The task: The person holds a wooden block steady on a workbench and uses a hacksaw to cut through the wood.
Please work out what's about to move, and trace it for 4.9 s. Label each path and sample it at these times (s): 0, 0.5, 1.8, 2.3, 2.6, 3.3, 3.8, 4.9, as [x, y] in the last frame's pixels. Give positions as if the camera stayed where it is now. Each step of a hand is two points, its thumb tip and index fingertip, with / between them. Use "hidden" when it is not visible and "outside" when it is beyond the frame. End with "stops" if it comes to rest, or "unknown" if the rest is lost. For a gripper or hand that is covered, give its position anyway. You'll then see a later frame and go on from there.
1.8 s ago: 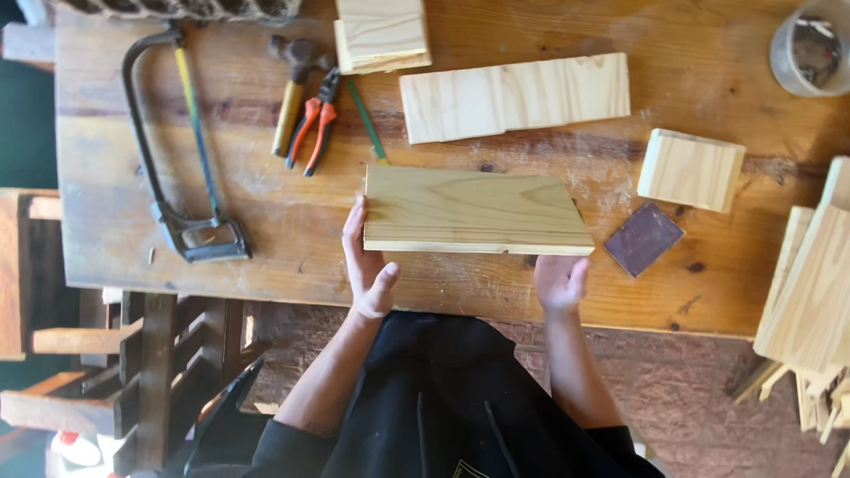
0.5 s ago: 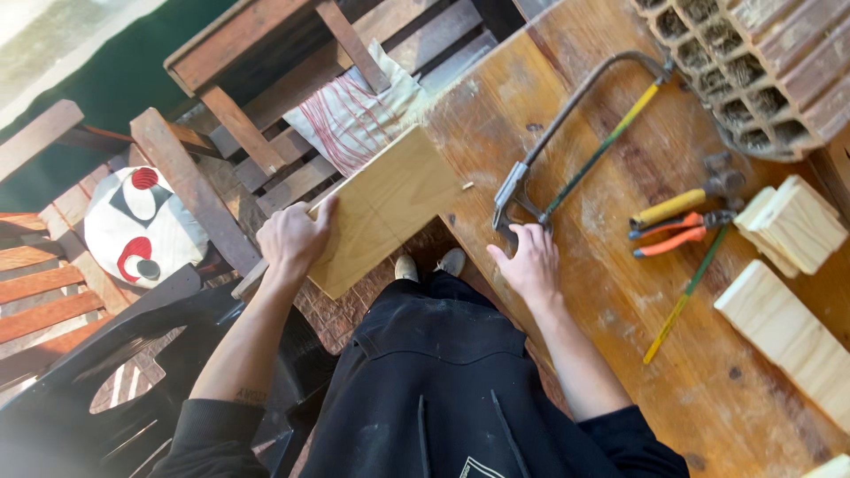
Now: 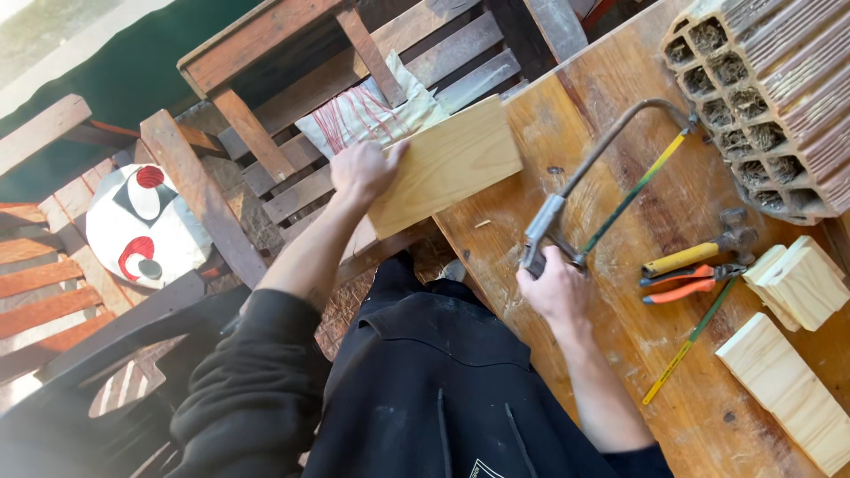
wide pale wooden board: [441, 166] [455, 161] [451, 159] [451, 157] [451, 158] [448, 146] [453, 154] [453, 153]
metal-framed hacksaw: [604, 186] [567, 159] [457, 139] [456, 139] [452, 144] [428, 89] [444, 120] [459, 162]
left hand: [405, 147]/[378, 171] [462, 209]/[445, 149] [465, 199]/[460, 175] stops
right hand: [523, 277]/[536, 258] [574, 273]/[579, 284] [486, 243]/[499, 255] [488, 247]/[500, 259] [483, 250]/[497, 264] [464, 189]/[473, 201] [479, 232]/[487, 243] [487, 272]/[490, 286]

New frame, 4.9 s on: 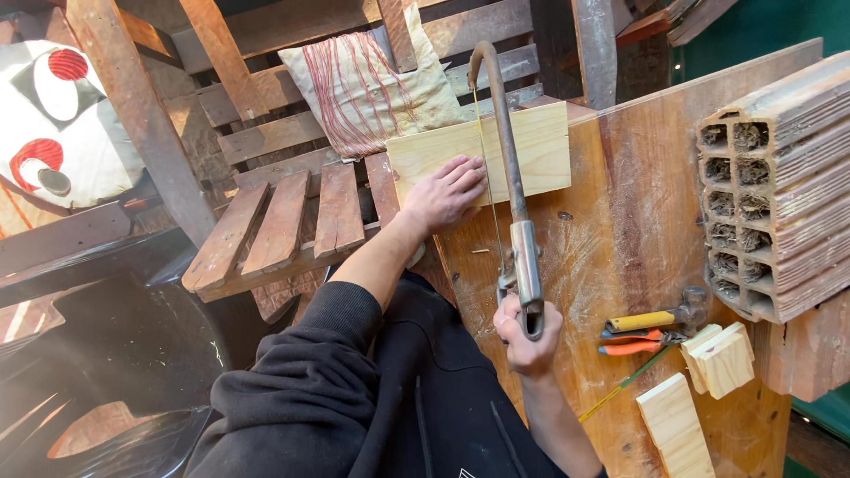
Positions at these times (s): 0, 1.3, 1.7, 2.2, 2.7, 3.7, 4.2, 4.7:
wide pale wooden board: [479, 161] [481, 162] [475, 130] [479, 165] stops
metal-framed hacksaw: [509, 197] [515, 193] [498, 124] [515, 181] [511, 169] [514, 182] [510, 186] [501, 101]
left hand: [480, 208]/[485, 184] [473, 212]/[480, 181] [480, 184]/[479, 158] [480, 215]/[481, 186] [483, 201]/[466, 148] [485, 196]/[471, 142] stops
right hand: [500, 311]/[500, 327] [506, 304]/[516, 322] [501, 243]/[512, 265] [508, 298]/[518, 316] [500, 279]/[504, 300] [507, 292]/[510, 309] [501, 298]/[505, 323] [488, 206]/[491, 231]

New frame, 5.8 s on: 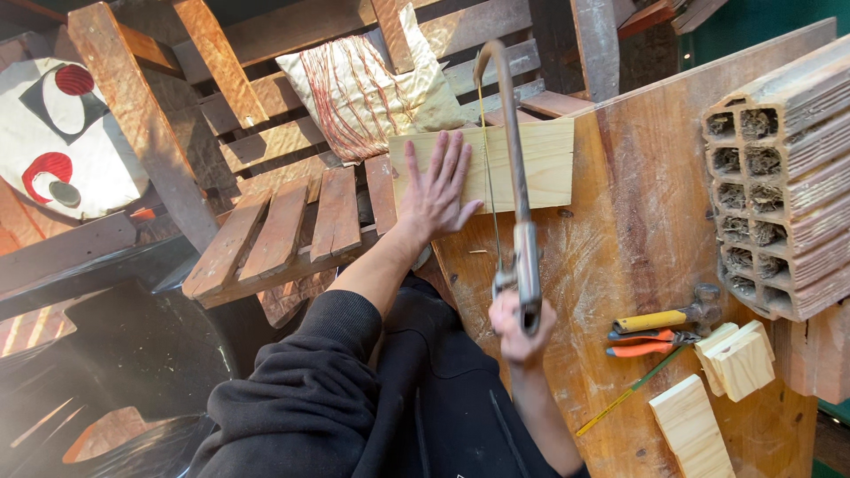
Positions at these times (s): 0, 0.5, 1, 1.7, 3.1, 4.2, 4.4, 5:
metal-framed hacksaw: [510, 194] [501, 170] [496, 109] [509, 230] [509, 179] [505, 160] [535, 201] [497, 91]
right hand: [493, 309]/[497, 326] [487, 282]/[490, 302] [487, 225]/[490, 247] [492, 350]/[505, 359] [510, 283]/[516, 325] [502, 239]/[505, 287] [538, 302]/[540, 357] [515, 166]/[502, 215]

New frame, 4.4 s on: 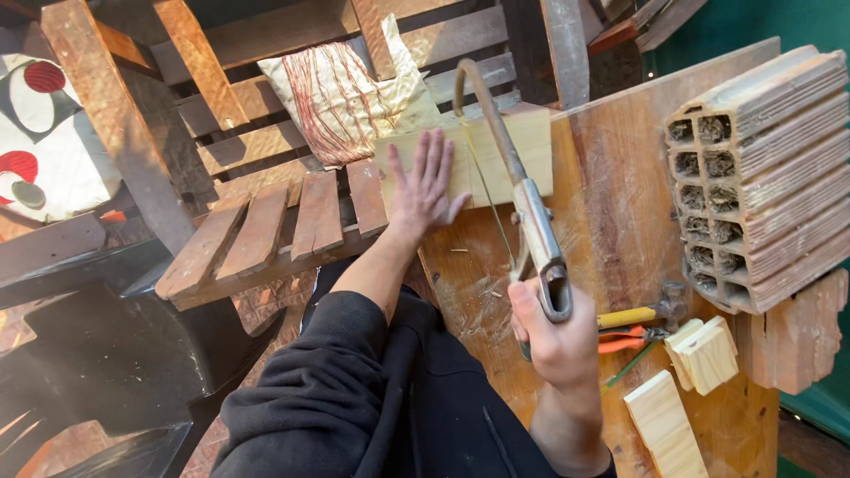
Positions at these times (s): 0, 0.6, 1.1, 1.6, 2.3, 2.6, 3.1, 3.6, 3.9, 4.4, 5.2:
wide pale wooden board: [464, 165] [465, 154] [470, 158] [471, 160] [469, 157] [450, 162] stops
metal-framed hacksaw: [513, 182] [477, 81] [508, 168] [486, 113] [513, 183] [490, 192] [479, 178] [481, 174] [451, 91] [454, 125] [453, 105]
left hand: [470, 186]/[450, 133] [468, 184]/[452, 130] [474, 183]/[453, 131] [472, 185]/[454, 133] [473, 184]/[452, 132] [452, 186]/[432, 136] [453, 170]/[428, 122] [456, 174]/[436, 124] [449, 179]/[435, 127] [449, 166]/[435, 124] [450, 172]/[438, 130]
right hand: [516, 279]/[518, 332] [494, 153]/[481, 202] [535, 253]/[516, 301] [493, 198]/[492, 246] [542, 289]/[523, 317] [517, 301]/[496, 336] [506, 293]/[505, 328] [500, 294]/[498, 328] [445, 176]/[451, 223] [456, 205]/[452, 253] [461, 198]/[458, 237]

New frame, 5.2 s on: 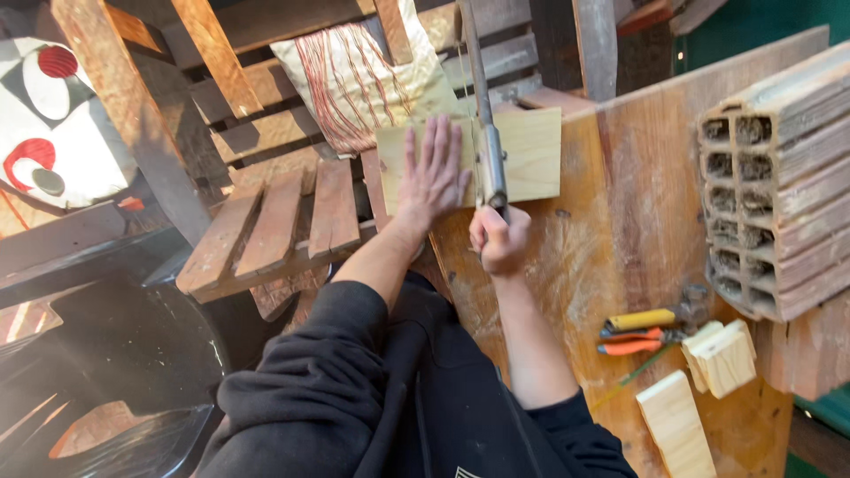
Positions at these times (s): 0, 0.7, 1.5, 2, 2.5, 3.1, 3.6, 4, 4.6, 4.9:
wide pale wooden board: [470, 161] [468, 166] [470, 165] [470, 164] [471, 168] [470, 164] [473, 169] [475, 167] [477, 174] [479, 185]
metal-framed hacksaw: [482, 110] [498, 231] [498, 208] [479, 97] [502, 225] [474, 79] [502, 223] [486, 99] [506, 227] [514, 247]
left hand: [472, 171]/[461, 128] [471, 169]/[458, 126] [472, 168]/[460, 122] [468, 173]/[455, 131] [472, 168]/[458, 124] [470, 167]/[459, 125] [472, 171]/[457, 124] [468, 164]/[457, 122] [472, 169]/[460, 126] [453, 185]/[439, 142]
right hand: [487, 207]/[482, 246] [511, 360]/[496, 376] [503, 320]/[488, 353] [484, 190]/[475, 229] [513, 342]/[496, 361] [482, 152]/[473, 190] [512, 342]/[502, 362] [480, 166]/[472, 214] [524, 338]/[504, 363] [504, 362]/[500, 380]

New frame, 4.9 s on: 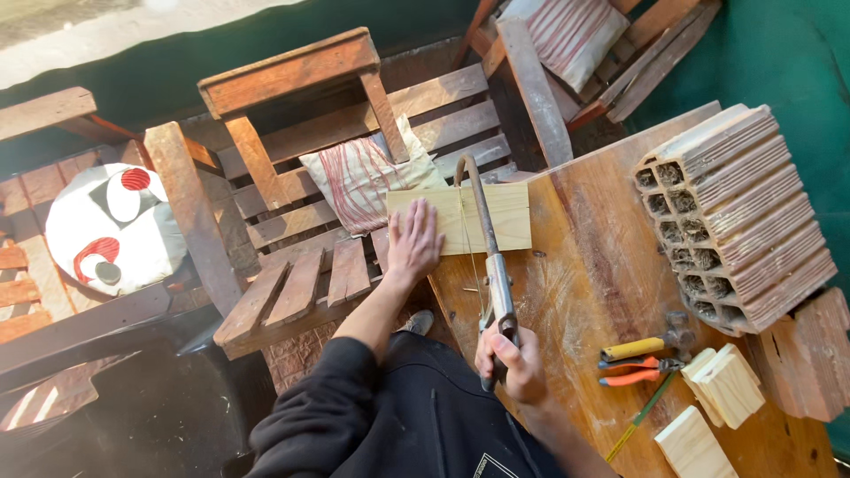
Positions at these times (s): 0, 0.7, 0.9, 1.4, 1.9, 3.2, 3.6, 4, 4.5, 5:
metal-framed hacksaw: [483, 250] [488, 263] [486, 260] [483, 260] [477, 260] [458, 182] [472, 242] [471, 257] [473, 238] [467, 246]
left hand: [444, 234]/[431, 202] [363, 321]/[348, 298] [404, 285]/[398, 263] [457, 238]/[453, 204] [461, 228]/[449, 192] [448, 255]/[449, 209] [449, 255]/[449, 207] [459, 236]/[457, 203] [453, 224]/[450, 189] [449, 214]/[434, 179]
right hand: [487, 338]/[488, 360] [489, 341]/[486, 358] [490, 346]/[488, 359] [488, 355]/[486, 370] [471, 345]/[471, 357] [447, 250]/[460, 270] [468, 319]/[473, 346] [458, 342]/[464, 356] [468, 322]/[475, 347] [451, 330]/[462, 354]

